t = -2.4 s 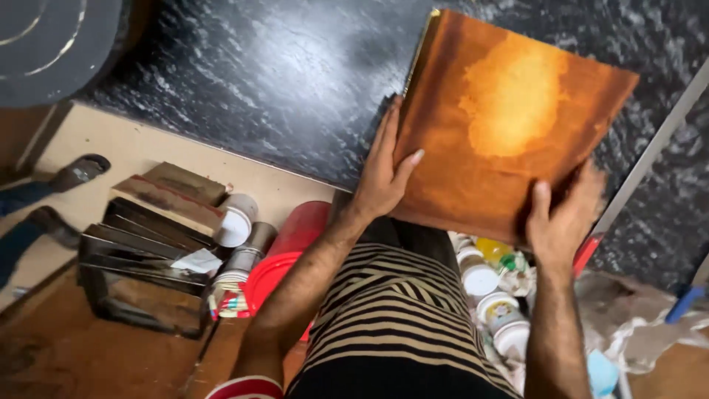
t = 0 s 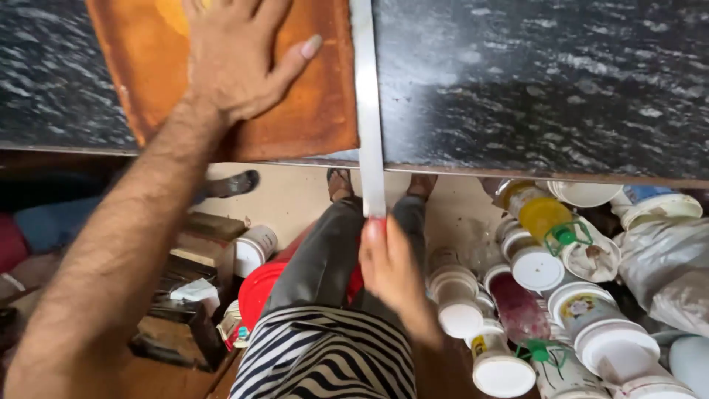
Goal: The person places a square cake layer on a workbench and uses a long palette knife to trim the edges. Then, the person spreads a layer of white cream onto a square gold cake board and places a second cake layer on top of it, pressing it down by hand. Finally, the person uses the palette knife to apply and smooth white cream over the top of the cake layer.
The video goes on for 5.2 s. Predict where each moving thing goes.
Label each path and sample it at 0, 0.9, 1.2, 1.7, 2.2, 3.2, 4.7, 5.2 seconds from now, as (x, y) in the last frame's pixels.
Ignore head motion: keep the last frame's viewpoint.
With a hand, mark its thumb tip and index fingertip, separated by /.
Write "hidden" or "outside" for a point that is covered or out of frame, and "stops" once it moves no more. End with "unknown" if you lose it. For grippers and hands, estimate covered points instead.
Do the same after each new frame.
long red-handled knife: (369, 116) (319, 177) (292, 154) (394, 211) (394, 211) (322, 195) (314, 179) (305, 188)
right hand: (373, 212)/(365, 223) (334, 214)/(329, 227) (314, 174)/(310, 191) unknown

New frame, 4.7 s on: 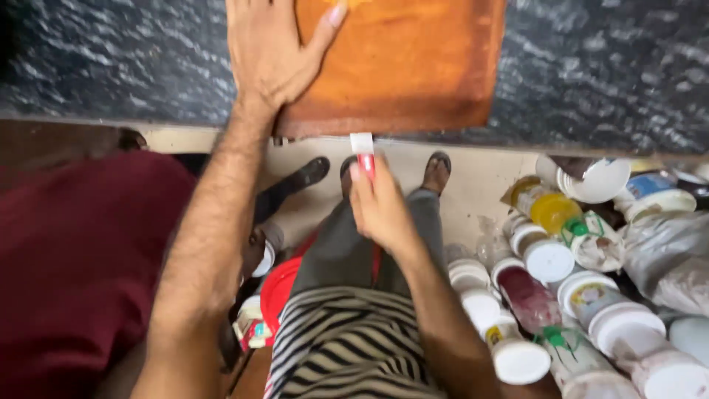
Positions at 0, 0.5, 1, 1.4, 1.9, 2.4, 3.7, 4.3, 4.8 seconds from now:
brown-crusted square cake layer: (382, 39) (382, 39) (382, 39) (382, 39) (382, 39) (382, 39) outside outside outside
long red-handled knife: (362, 146) (343, 154) (316, 124) (306, 135) (292, 122) (306, 131) outside stops
right hand: (356, 178)/(356, 181) (340, 188)/(341, 192) (315, 168)/(315, 170) (298, 182)/(297, 174) (274, 160)/(279, 164) (309, 196)/(316, 195) outside outside outside

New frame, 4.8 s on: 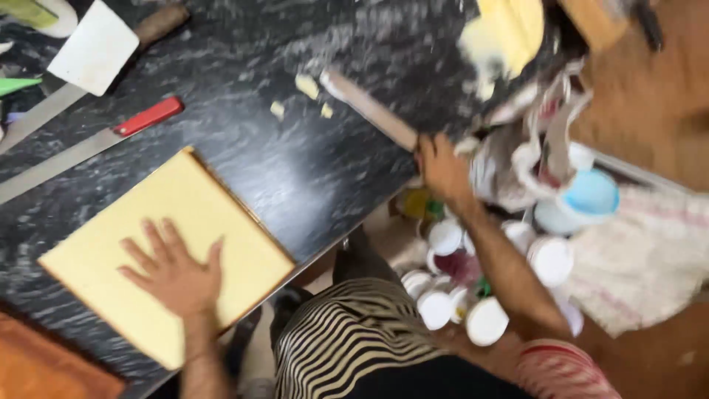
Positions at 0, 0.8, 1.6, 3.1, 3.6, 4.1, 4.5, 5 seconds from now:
blue-handled palette knife: (382, 120) outside (416, 96) (436, 122) (391, 109) (475, 89) (356, 132) (441, 84)
left hand: (214, 246)/(155, 228) (161, 342)/(130, 348) (97, 327)/(74, 326) (198, 223)/(129, 215) (212, 204)/(153, 191) (217, 205)/(158, 191) (234, 224)/(186, 205) (136, 312)/(141, 302)
right hand: (420, 153)/(425, 134) outside (428, 153)/(426, 132) (451, 159)/(437, 133) (417, 162)/(400, 126) (478, 129)/(479, 98) (378, 170)/(377, 141) (430, 144)/(425, 129)

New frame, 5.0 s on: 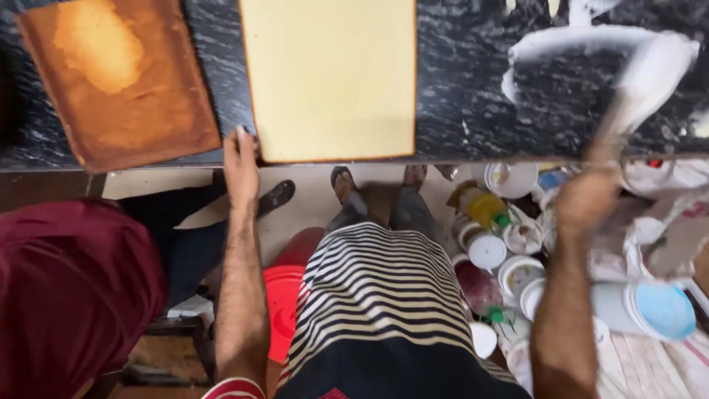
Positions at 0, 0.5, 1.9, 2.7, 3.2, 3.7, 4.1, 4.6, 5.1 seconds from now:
blue-handled palette knife: (615, 127) (620, 125) (402, 53) (463, 78) (329, 108) (454, 132) (349, 172) (350, 137) (461, 132)
left hand: (241, 135)/(243, 131) (214, 142)/(214, 135) unknown
right hand: (575, 172)/(582, 156) (608, 167)/(632, 143) (397, 106)/(406, 79) (478, 126)/(464, 96) (358, 162)/(356, 139) (460, 172)/(449, 147) (368, 237)/(371, 210) (377, 183)/(372, 162) (458, 192)/(462, 167)

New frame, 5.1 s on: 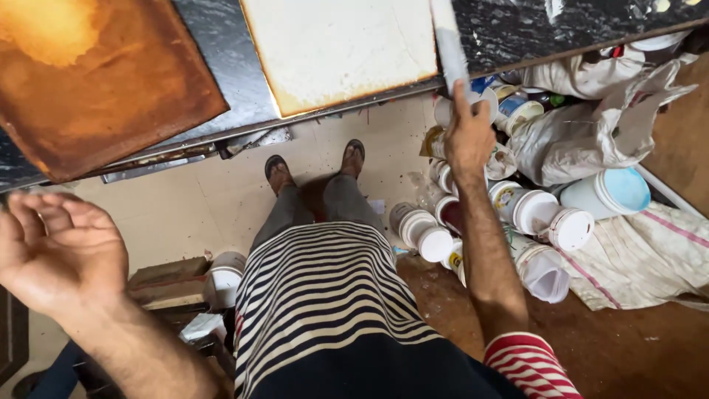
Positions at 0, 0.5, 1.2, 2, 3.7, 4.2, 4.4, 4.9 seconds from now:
blue-handled palette knife: (451, 50) (415, 97) outside (558, 18) (490, 18) outside outside (485, 54)
left hand: (5, 222)/(20, 221) (15, 213)/(28, 209) (19, 222)/(26, 213) (40, 193)/(57, 198) unknown
right hand: (456, 114)/(457, 88) (438, 171)/(430, 158) (428, 21)/outside (536, 122)/(555, 82) (484, 94)/(489, 65) (597, 47)/(593, 45) (609, 38)/(628, 4) (496, 113)/(489, 106)

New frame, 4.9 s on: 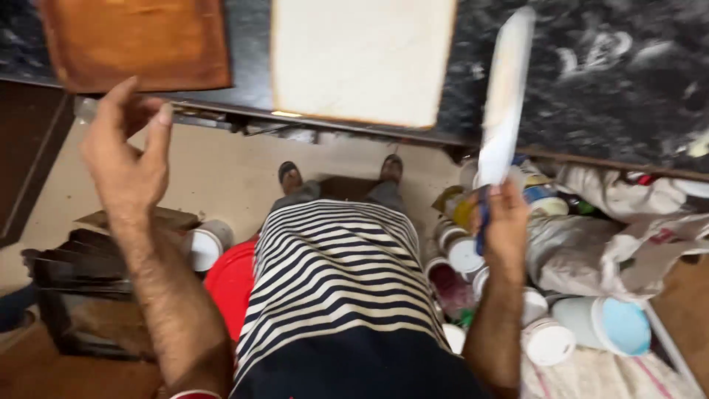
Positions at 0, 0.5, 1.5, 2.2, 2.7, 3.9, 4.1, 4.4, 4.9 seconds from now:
blue-handled palette knife: (501, 133) (377, 105) (497, 17) (352, 79) (346, 137) (584, 87) (574, 67) (601, 131) (601, 131)
left hand: (161, 118)/(136, 92) (94, 181)/(77, 161) (113, 183)/(96, 168) (98, 179)/(81, 158) (42, 170)/outside unknown
right hand: (495, 190)/(491, 180) (363, 172)/(369, 157) (491, 88)/(496, 51) (367, 141)/(364, 112) (361, 207)/(356, 182) (536, 157)/(556, 131) (539, 116)/(566, 89) (300, 86)/(302, 63) (174, 24)/outside

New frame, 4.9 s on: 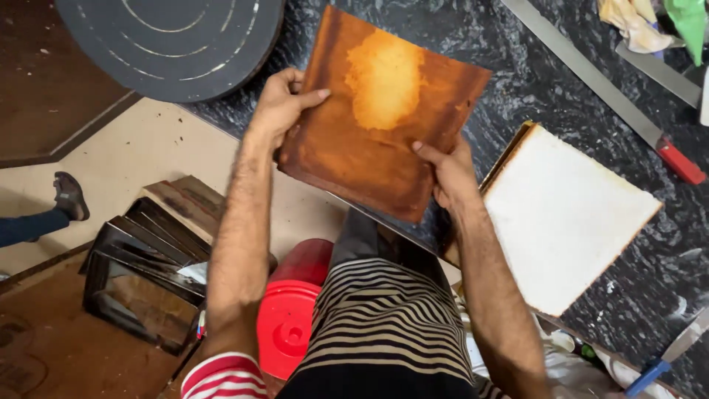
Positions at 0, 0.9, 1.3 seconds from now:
brown-crusted square cake layer: (379, 114) (540, 182) (530, 179)
left hand: (326, 92)/(316, 80) (463, 181)/(461, 142) (460, 181)/(458, 147)
right hand: (418, 143)/(424, 118) (582, 244)/(609, 208) (575, 230)/(598, 194)

